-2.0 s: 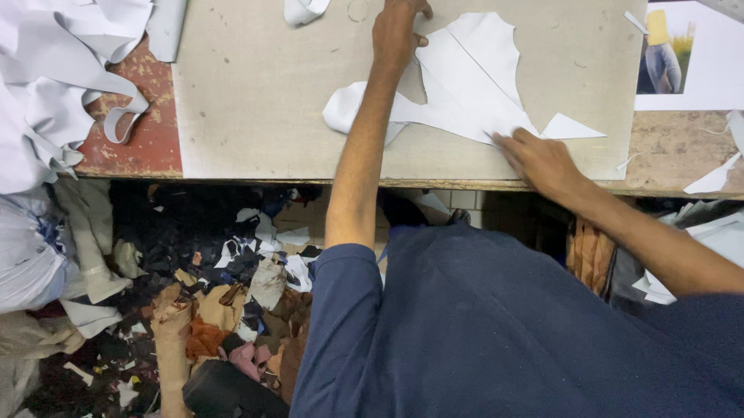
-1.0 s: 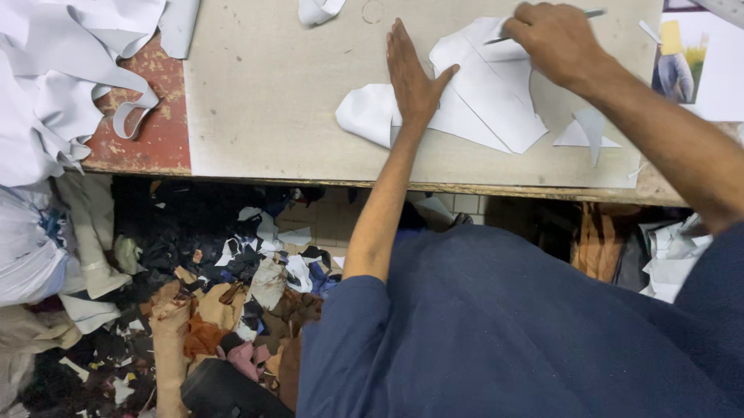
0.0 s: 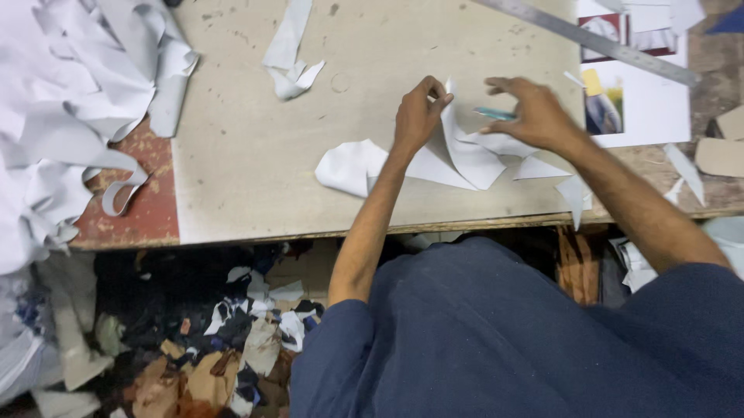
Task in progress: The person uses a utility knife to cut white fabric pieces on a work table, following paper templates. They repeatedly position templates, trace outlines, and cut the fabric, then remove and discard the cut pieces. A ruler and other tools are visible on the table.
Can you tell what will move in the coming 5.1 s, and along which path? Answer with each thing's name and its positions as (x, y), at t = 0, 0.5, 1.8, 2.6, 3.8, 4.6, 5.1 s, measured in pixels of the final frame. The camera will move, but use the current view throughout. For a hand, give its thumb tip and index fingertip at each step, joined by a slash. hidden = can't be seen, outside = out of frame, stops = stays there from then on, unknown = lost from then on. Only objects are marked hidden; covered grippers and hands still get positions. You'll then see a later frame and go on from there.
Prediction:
teal utility knife: (498, 114) hidden outside outside (556, 115) (559, 132) (559, 132)
white fabric piece with folded rounded end: (378, 170) (398, 165) hidden hidden hidden hidden hidden
long twisted white fabric scrap: (289, 56) (289, 56) (291, 50) (166, 47) hidden hidden hidden
large white fabric piece: hidden hidden outside outside (353, 125) (423, 217) (411, 52)
left hand: (448, 99)/(440, 98) (386, 156)/(358, 130) (285, 73)/(284, 65) (265, 26)/(253, 2) (274, 192)/(286, 196) (326, 185)/(349, 162) (244, 12)/outside

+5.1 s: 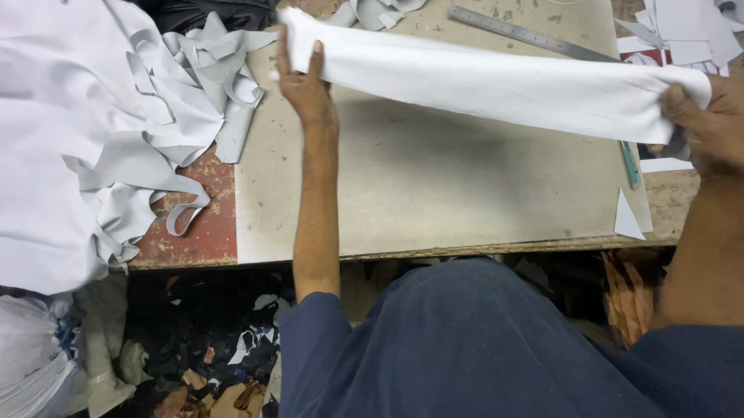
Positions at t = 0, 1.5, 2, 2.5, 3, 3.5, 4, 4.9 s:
large white fabric piece: (488, 84) (437, 163) (438, 163) (436, 165) (450, 164) (437, 173) (435, 169) (445, 146)
left hand: (324, 54)/(289, 35) (315, 193)/(283, 196) (308, 189)/(303, 197) (303, 201)/(300, 209) (360, 186)/(347, 164) (384, 169)/(370, 141) (546, 255)/(554, 206) (332, 195)/(307, 178)
right hand: (668, 94)/(656, 103) (493, 227)/(493, 181) (450, 184)/(438, 154) (458, 146)/(469, 108) (326, 233)/(314, 204) (437, 138)/(430, 109) (444, 121)/(441, 94) (543, 186)/(545, 159)

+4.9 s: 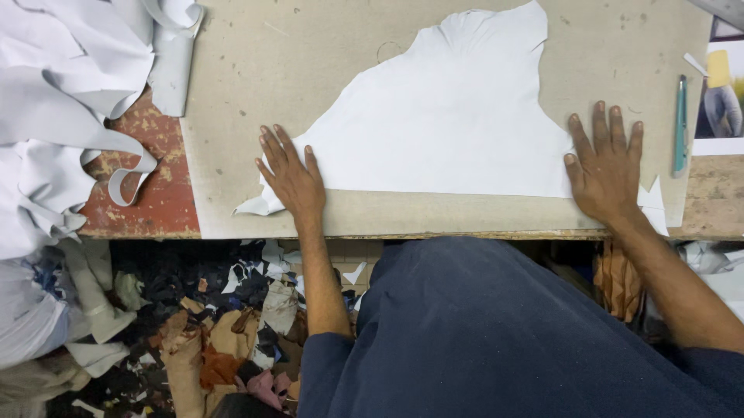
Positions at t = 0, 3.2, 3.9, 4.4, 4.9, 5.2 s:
left hand: (308, 148)/(275, 127) (711, 51)/(715, 62) (739, 69)/outside outside (626, 20)/(557, 1) outside

